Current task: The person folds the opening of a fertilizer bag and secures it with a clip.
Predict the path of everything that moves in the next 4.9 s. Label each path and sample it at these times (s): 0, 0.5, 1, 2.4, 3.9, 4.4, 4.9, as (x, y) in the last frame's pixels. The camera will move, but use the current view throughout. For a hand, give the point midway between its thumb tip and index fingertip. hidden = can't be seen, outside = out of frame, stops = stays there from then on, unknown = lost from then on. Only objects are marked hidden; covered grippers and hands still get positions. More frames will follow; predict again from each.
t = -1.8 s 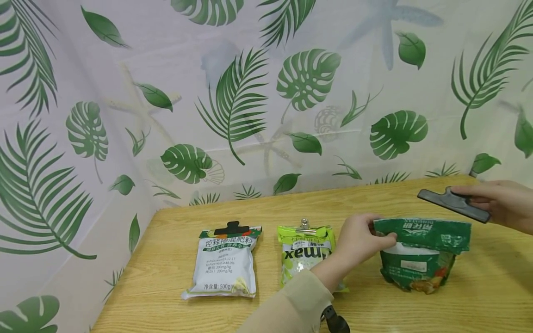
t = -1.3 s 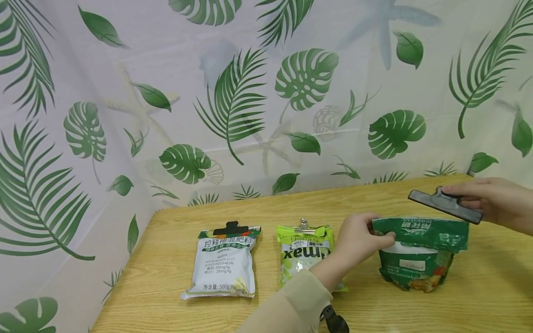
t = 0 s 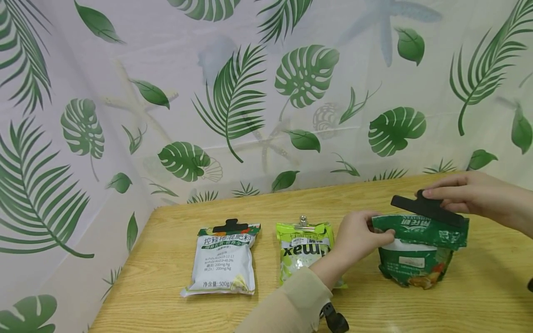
large black plastic bag clip: (427, 209) (425, 209) (422, 212) (422, 210) (424, 212) (421, 219) (416, 219)
right hand: (415, 193) (416, 189) (414, 196) (414, 202) (415, 203) (410, 210) (407, 209)

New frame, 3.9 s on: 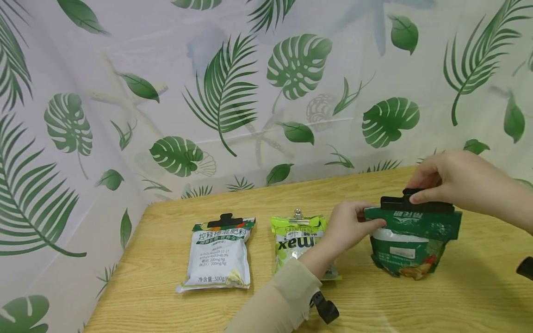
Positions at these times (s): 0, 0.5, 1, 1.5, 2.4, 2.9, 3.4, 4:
large black plastic bag clip: (416, 203) (414, 210) (409, 211) stops
right hand: (408, 195) (403, 202) (400, 201) (396, 199) (396, 201) (397, 199) (397, 203) (400, 202)

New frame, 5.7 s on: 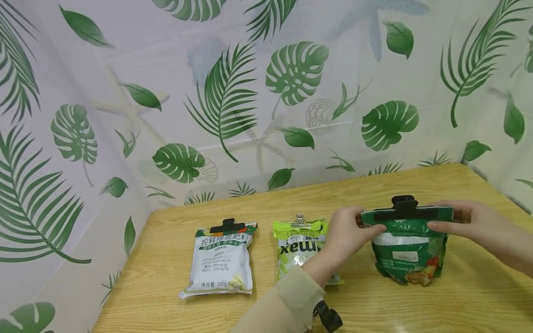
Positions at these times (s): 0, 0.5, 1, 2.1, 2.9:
left hand: (374, 223) (375, 223) (378, 223) (383, 228) (384, 230)
right hand: (423, 211) (422, 220) stops

